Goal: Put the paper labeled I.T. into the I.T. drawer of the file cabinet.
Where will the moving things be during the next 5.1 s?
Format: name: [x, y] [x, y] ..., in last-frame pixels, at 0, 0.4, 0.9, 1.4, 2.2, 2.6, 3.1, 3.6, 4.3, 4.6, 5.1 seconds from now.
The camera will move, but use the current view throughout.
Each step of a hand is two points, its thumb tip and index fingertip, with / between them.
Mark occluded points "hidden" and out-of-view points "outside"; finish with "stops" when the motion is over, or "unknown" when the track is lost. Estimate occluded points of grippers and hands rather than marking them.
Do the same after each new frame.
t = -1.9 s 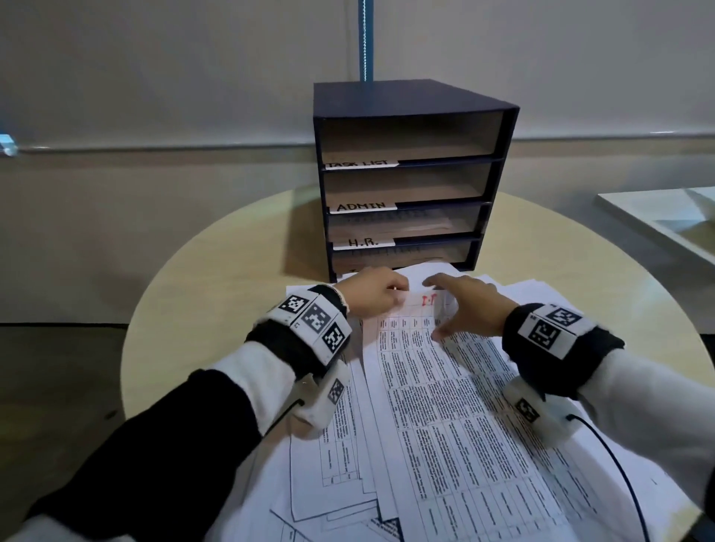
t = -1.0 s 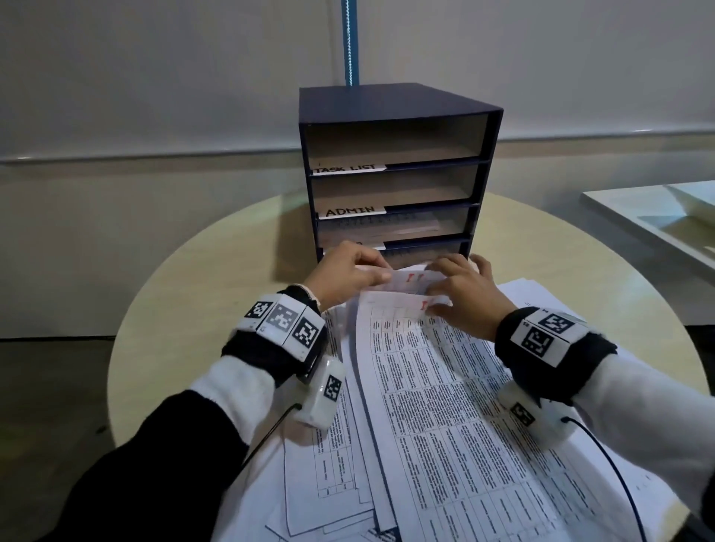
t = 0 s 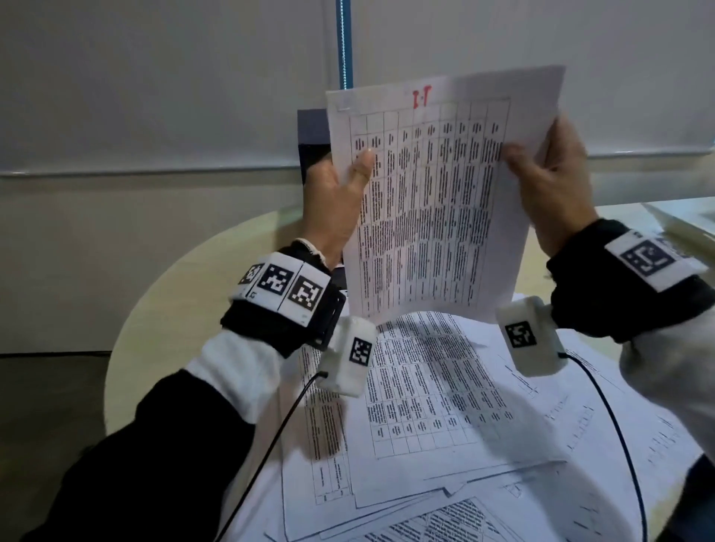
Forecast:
printed sheets with red I.T. label: [430, 207] [438, 226] [424, 284] [403, 336] [397, 278] [393, 274] [384, 274] [386, 275] hidden hidden hidden
printed sheets with black I.T. label: [436, 374] [436, 374] [436, 374] [436, 374] [436, 374] [436, 374] [436, 374] [436, 374] [436, 374] [436, 374] [467, 383]
left hand: [374, 148]/[384, 150] [373, 186]/[372, 202] [362, 264]/[357, 253] [333, 314]/[333, 313] [357, 277]/[349, 294] [359, 283]/[344, 290] [361, 295]/[344, 309] [365, 295]/[344, 285] [359, 285]/[352, 297] [352, 324]/[347, 297] [388, 327]/[383, 333]
right hand: [505, 149]/[517, 120] [519, 161]/[532, 152] [496, 226]/[493, 214] [463, 314]/[457, 308] [457, 288]/[457, 285] [430, 271]/[427, 266] [425, 274]/[416, 278] [431, 271]/[423, 270] [432, 276]/[427, 273] [434, 309]/[427, 315] [438, 343]/[429, 288]

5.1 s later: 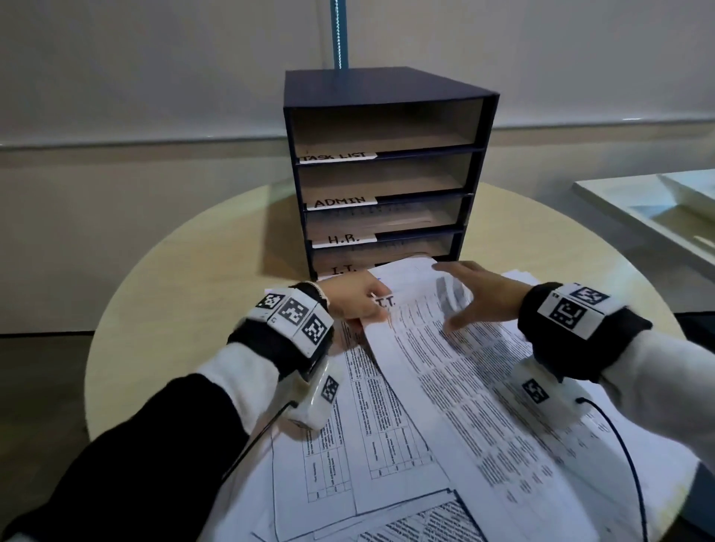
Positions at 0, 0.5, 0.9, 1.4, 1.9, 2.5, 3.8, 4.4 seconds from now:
printed sheets with black I.T. label: [475, 380] [494, 415] [474, 404] [452, 349] [444, 292] [434, 207] [413, 297] [390, 257]
left hand: [386, 311]/[381, 318] [366, 299]/[353, 292] [356, 310]/[351, 287] [404, 220]/[393, 232] [387, 236]/[385, 232] [388, 141]/[379, 132] [346, 271]/[347, 264] [340, 268]/[338, 267]
right hand: [440, 327]/[431, 268] [444, 321]/[452, 327] [438, 303]/[456, 314] [444, 236]/[441, 236] [505, 230]/[531, 229] [528, 112]/[561, 102] [493, 325]/[471, 312] [442, 269]/[427, 262]

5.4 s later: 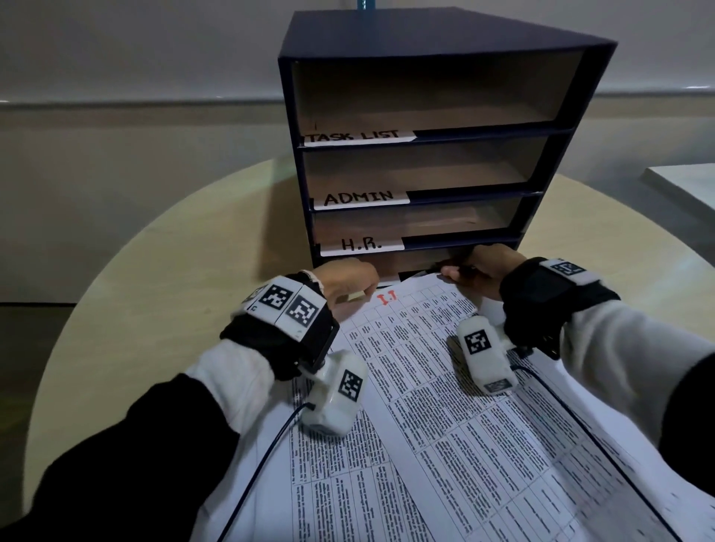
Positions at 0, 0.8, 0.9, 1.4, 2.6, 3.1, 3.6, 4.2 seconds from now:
printed sheets with red and blue I.T. labels: [452, 397] [452, 397] [470, 406] [505, 462] [515, 458] [508, 319] [511, 201] [452, 283]
left hand: [360, 293]/[368, 286] [372, 358]/[340, 294] [367, 357]/[342, 292] [394, 371]/[399, 385] [420, 303]/[420, 327] [485, 278]/[433, 268] [443, 129]/[437, 176] [351, 225]/[344, 199]
right hand: [454, 266]/[440, 261] [511, 332]/[513, 314] [513, 346]/[518, 317] [496, 388]/[478, 281] [486, 332]/[483, 320] [573, 143]/[572, 134] [638, 165]/[629, 137] [606, 215]/[610, 170]

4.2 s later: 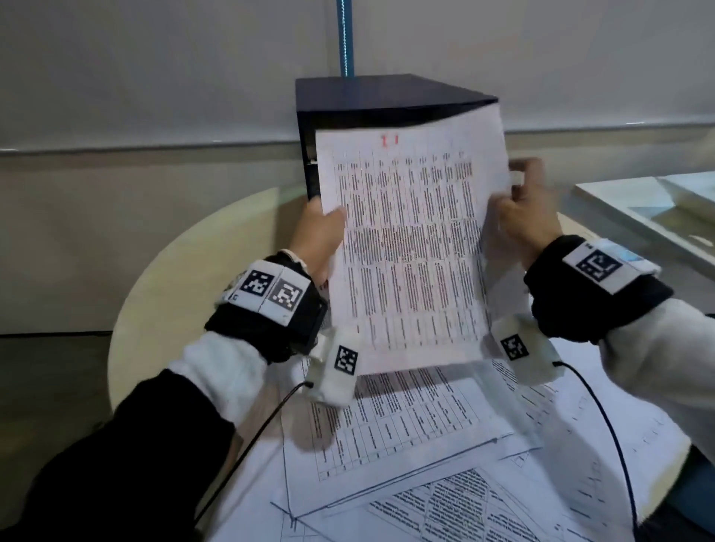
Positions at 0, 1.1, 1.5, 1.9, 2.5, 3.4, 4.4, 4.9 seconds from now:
printed sheets with red and blue I.T. labels: [411, 246] [407, 278] [404, 255] [395, 252] [393, 251] hidden hidden hidden
bunch of printed sheets labeled HR: [391, 408] [391, 408] [391, 408] [391, 408] [391, 408] [391, 408] [454, 393] [463, 404]
left hand: [342, 207]/[337, 195] [341, 255]/[345, 254] [350, 241]/[346, 251] [364, 257]/[365, 269] [368, 260]/[372, 268] [350, 253]/[358, 255] [375, 277]/[369, 286] [379, 278]/[385, 295]
right hand: [497, 193]/[495, 166] [481, 303]/[465, 282] [466, 265]/[454, 253] [440, 247]/[437, 252] [443, 253]/[430, 244] [424, 257]/[415, 261] [431, 313]/[421, 262] [415, 328]/[415, 300]

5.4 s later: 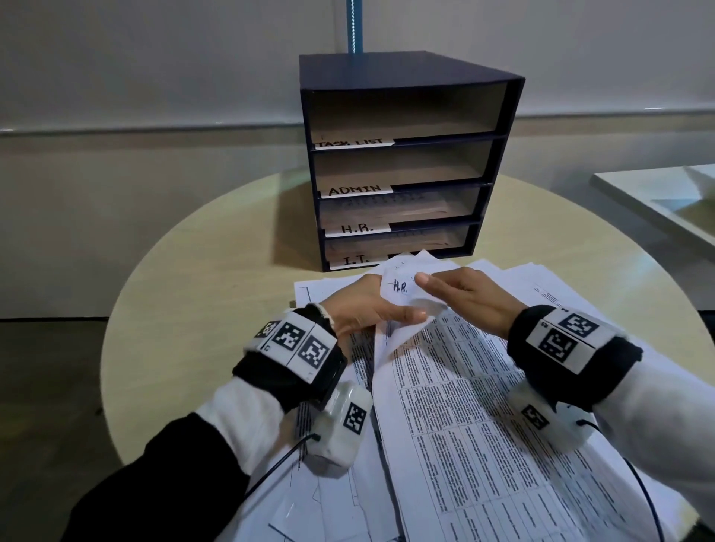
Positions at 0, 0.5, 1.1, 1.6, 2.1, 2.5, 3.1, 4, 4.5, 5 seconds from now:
bunch of printed sheets labeled HR: [475, 408] [476, 402] [475, 408] [469, 413] [461, 390] [439, 290] [450, 178] [416, 322] [414, 302] [413, 250]
left hand: [421, 319]/[432, 296] [391, 269]/[401, 279] [407, 347]/[404, 339] [328, 287]/[326, 295] [380, 249]/[384, 261] [415, 205]/[416, 210] [379, 108]/[337, 93] [335, 299]/[355, 285] [340, 276]/[348, 266] [357, 240]/[355, 240]
right hand: [414, 278]/[434, 312] [429, 266]/[416, 293] [424, 324]/[426, 300] [429, 320]/[420, 305] [435, 299]/[426, 273] [456, 200]/[462, 183] [547, 118]/[555, 96] [479, 270]/[478, 248] [489, 280]/[483, 276] [485, 267]/[467, 240]

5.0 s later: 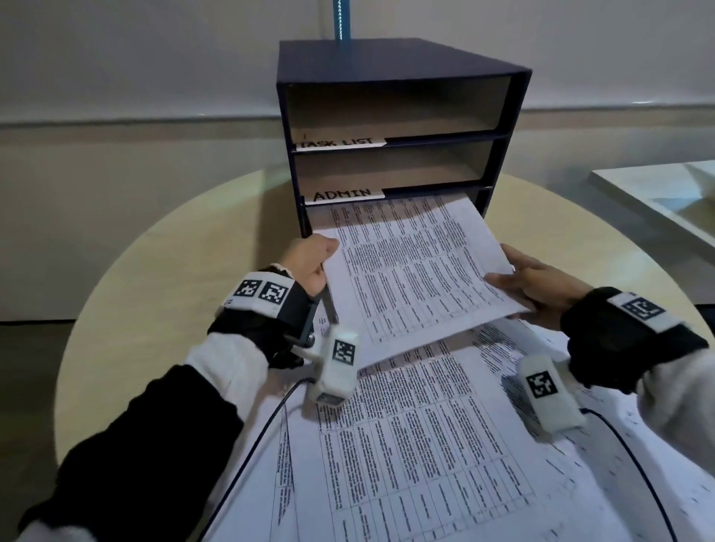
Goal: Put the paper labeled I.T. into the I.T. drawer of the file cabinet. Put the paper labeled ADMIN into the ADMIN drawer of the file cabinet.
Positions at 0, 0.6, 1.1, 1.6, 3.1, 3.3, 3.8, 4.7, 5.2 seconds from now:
bunch of printed sheets labeled HR: [408, 263] [387, 215] [381, 213] [384, 212] [396, 215] [396, 215] [396, 215] [396, 215] hidden
printed sheet labeled H.R.: [408, 408] [408, 408] [408, 408] [408, 408] [490, 470] [500, 487] [498, 488] [459, 424] [438, 331]
left hand: [346, 249]/[344, 248] [336, 228]/[341, 225] [376, 246]/[343, 236] [366, 240]/[335, 232] [389, 298]/[391, 330] [344, 311]/[343, 322] [349, 333]/[326, 307] [348, 327]/[355, 322] [363, 293]/[375, 290]
right hand: [486, 280]/[466, 250] [448, 213]/[453, 208] [432, 204]/[434, 205] [410, 214]/[434, 215] [453, 375]/[468, 361] [469, 375]/[471, 368] [447, 365]/[437, 377] [433, 299]/[405, 301] [429, 220]/[427, 209]

